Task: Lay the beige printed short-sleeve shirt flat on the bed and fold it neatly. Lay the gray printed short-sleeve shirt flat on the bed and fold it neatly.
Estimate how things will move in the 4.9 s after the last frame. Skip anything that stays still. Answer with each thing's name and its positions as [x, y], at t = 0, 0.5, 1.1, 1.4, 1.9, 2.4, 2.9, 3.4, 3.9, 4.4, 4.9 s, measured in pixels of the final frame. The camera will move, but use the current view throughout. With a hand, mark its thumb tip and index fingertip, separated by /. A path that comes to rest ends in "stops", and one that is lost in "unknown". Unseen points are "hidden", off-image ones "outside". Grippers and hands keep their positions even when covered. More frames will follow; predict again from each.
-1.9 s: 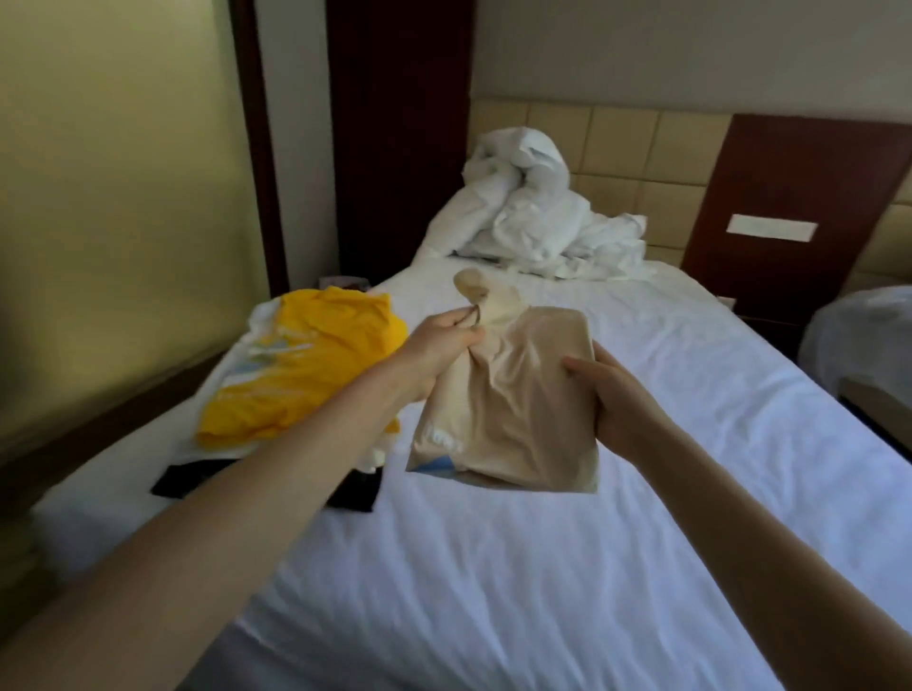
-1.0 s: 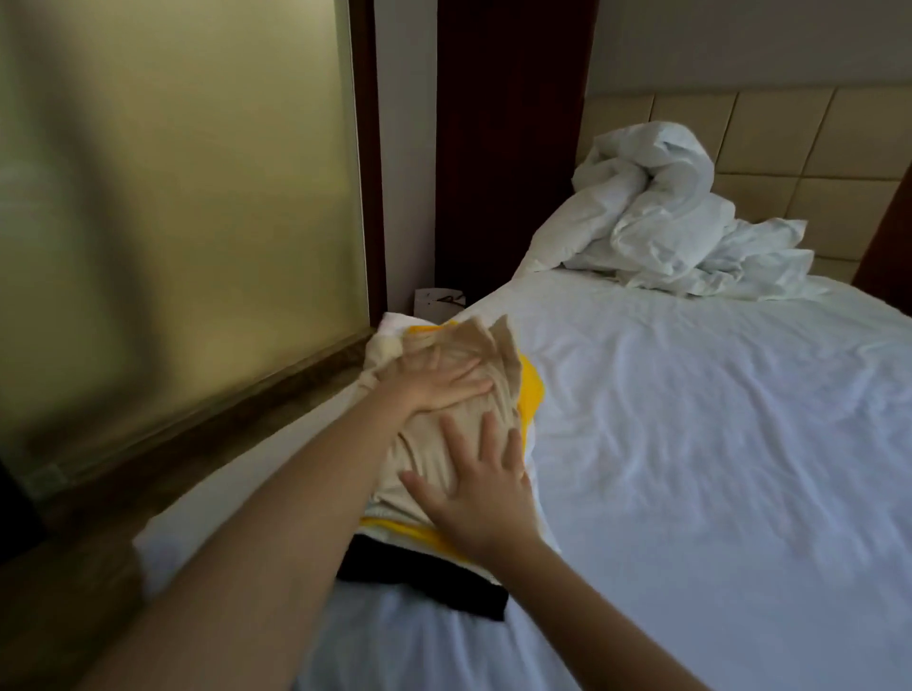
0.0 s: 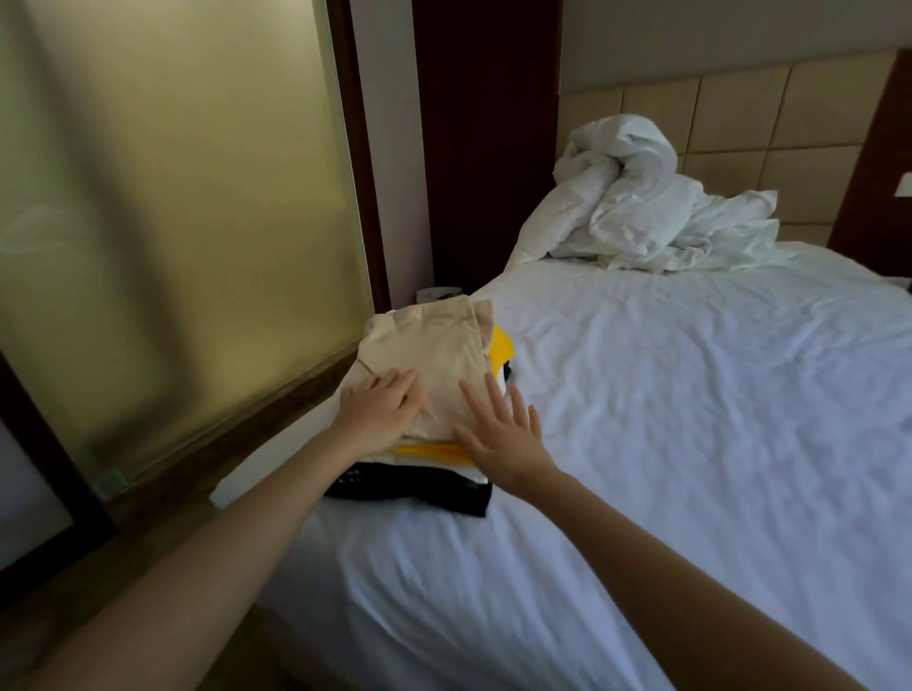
left hand: [420, 389]/[417, 369] [705, 471]/[690, 439] outside outside outside outside [851, 438]/[858, 452] [786, 438]/[810, 417] [847, 418]/[845, 442] outside [887, 452]/outside
right hand: [454, 422]/[460, 378] [750, 501]/[738, 451] outside outside outside outside [911, 588]/[899, 605] [814, 474]/[837, 471] outside outside outside/[873, 518]

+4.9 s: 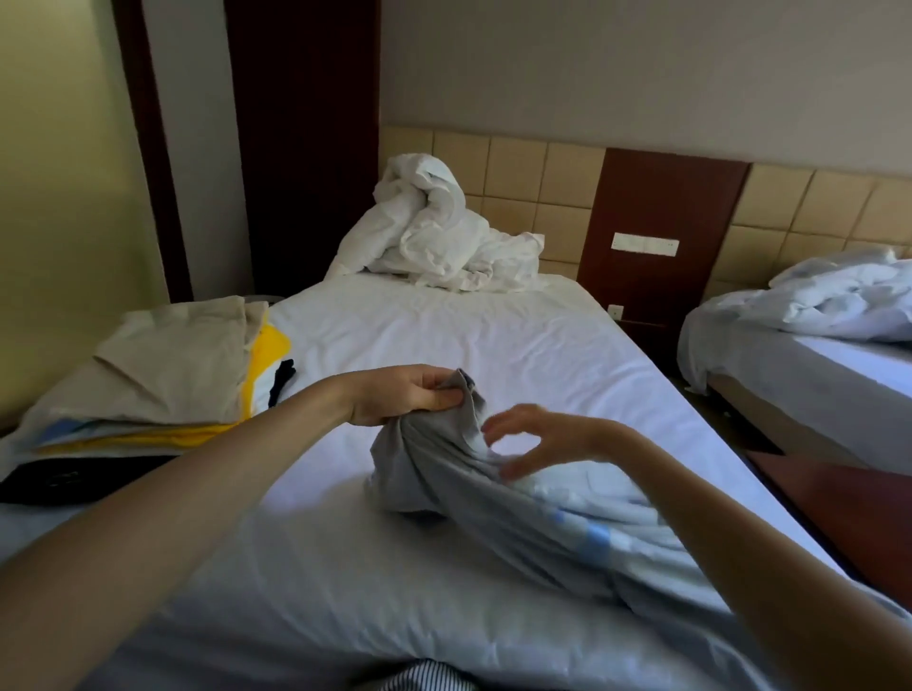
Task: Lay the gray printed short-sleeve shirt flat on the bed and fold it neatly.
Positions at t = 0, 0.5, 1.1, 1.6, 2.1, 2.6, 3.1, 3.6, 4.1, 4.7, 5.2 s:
gray printed T-shirt: [584, 527] [436, 511] [425, 496] [473, 535] [525, 565] [540, 480] [519, 420] [511, 466] [528, 236] [490, 395] [486, 420]
left hand: [463, 395]/[479, 407] [365, 322]/[388, 335] [300, 271]/[310, 289] [360, 366]/[356, 371] [376, 436]/[359, 432] [422, 369]/[426, 321] [440, 284]/[447, 262] [428, 377]/[427, 369] [436, 172]/[431, 168] [430, 449]/[422, 441] [409, 473]/[399, 482]
right hand: [494, 473]/[474, 442] [361, 433]/[354, 422] [497, 325]/[495, 339] [540, 427]/[558, 423] [576, 467]/[581, 444] [612, 329]/[605, 313] [629, 296]/[625, 285] [583, 394]/[574, 369] [620, 194]/[611, 179] [568, 459]/[564, 466] [588, 523]/[572, 496]

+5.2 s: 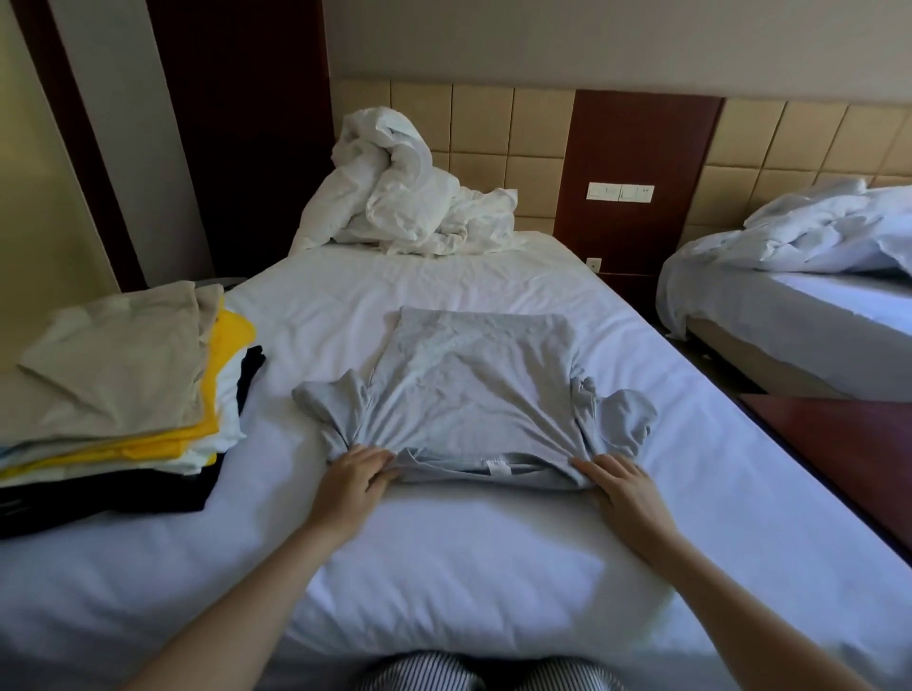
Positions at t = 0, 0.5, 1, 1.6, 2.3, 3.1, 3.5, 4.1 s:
gray printed T-shirt: [477, 392] [472, 422] [479, 444] [481, 446] [464, 450] [499, 443] [490, 434] [480, 428]
left hand: [400, 457]/[391, 467] [406, 522]/[406, 496] [367, 545]/[378, 547] [560, 514]/[555, 512] [655, 486]/[648, 476] [721, 511]/[736, 495] [588, 496]/[596, 469] [605, 425]/[567, 419]
right hand: [593, 487]/[574, 461] [594, 544]/[575, 522] [622, 557]/[593, 533] [650, 509]/[636, 501] [645, 420]/[644, 423] [753, 469]/[754, 460] [577, 410]/[571, 396] [629, 519]/[590, 488]

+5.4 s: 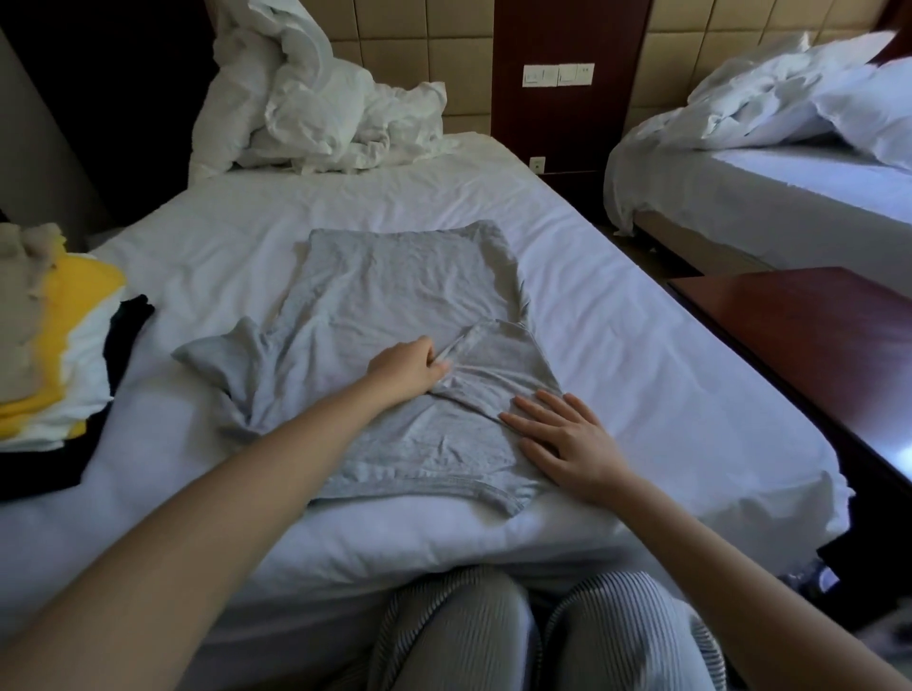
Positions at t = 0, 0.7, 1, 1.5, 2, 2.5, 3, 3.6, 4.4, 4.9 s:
gray printed T-shirt: [406, 349] [399, 363] [383, 361] [377, 354] [389, 354] [407, 356] stops
left hand: [448, 360]/[426, 366] [242, 384]/[236, 386] [200, 381]/[222, 381] [296, 433]/[300, 397] [266, 412]/[284, 420] [270, 419]/[290, 418] [345, 372]/[356, 347] [305, 451]/[339, 404] [296, 512]/[331, 452] [309, 473]/[328, 452]
right hand: [523, 438]/[497, 406] [225, 480]/[258, 403] [252, 459]/[242, 426] [342, 386]/[335, 404] [351, 360]/[383, 342] [377, 387]/[375, 369] [326, 408]/[346, 370] [343, 444]/[345, 403] [512, 510]/[509, 461] [529, 472]/[518, 461]

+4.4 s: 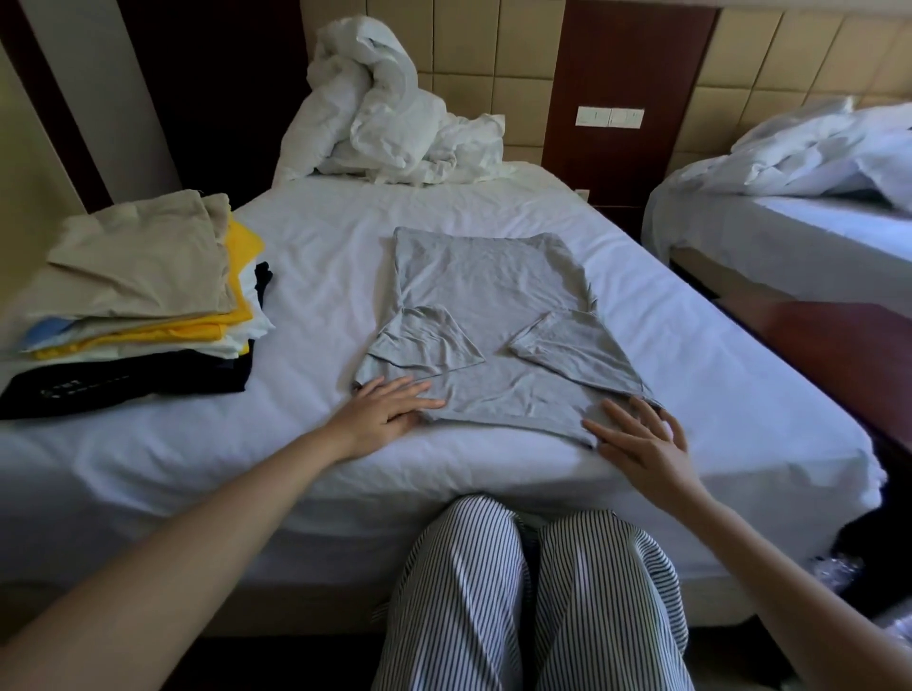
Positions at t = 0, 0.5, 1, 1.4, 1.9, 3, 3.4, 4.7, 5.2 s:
gray printed T-shirt: [496, 328] [495, 326] [503, 341] [538, 401] [507, 344] [471, 368] [470, 351] [482, 318] [482, 328]
left hand: [428, 422]/[441, 391] [423, 405]/[433, 394] [410, 420]/[419, 413] [418, 410]/[389, 427] [415, 256]/[392, 283] [394, 276]/[383, 289] [369, 273]/[367, 281] [372, 354]/[356, 349] [329, 352]/[323, 350]
right hand: [600, 440]/[588, 413] [604, 425]/[593, 417] [668, 420]/[652, 423] [785, 430]/[750, 395] [623, 230]/[624, 240] [528, 266]/[535, 276] [545, 271]/[545, 266] [619, 349]/[621, 361] [635, 379]/[641, 383]

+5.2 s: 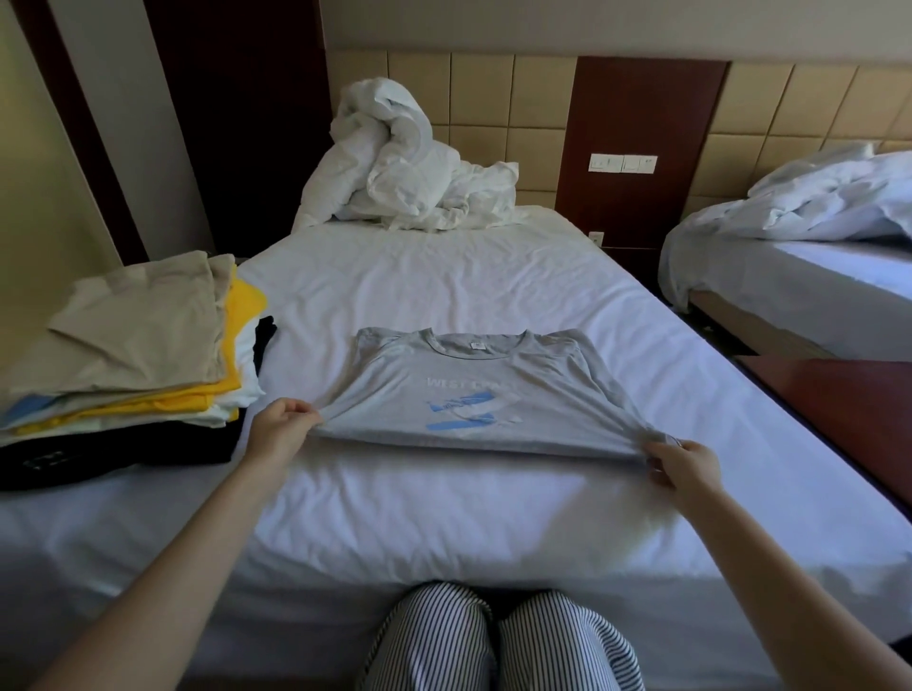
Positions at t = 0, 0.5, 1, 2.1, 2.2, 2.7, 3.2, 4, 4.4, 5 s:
gray printed T-shirt: [480, 396] [484, 413] [492, 413] [499, 421] [491, 410] [478, 353] [490, 337] [483, 410] stops
left hand: [321, 418]/[313, 417] [308, 457]/[310, 458] [411, 387]/[408, 378] [487, 374]/[463, 368] [479, 355]/[460, 353] [424, 255]/[424, 269] [390, 373]/[394, 368] [399, 400]/[382, 381] [477, 382]/[474, 362] [474, 393]/[471, 365]
right hand: [646, 455]/[652, 460] [657, 466]/[672, 466] [482, 473]/[495, 481] [476, 437]/[464, 448] [484, 433]/[473, 438] [599, 298]/[592, 305] [611, 389]/[597, 384] [582, 417]/[597, 404] [518, 395]/[514, 376] [540, 413]/[525, 384]

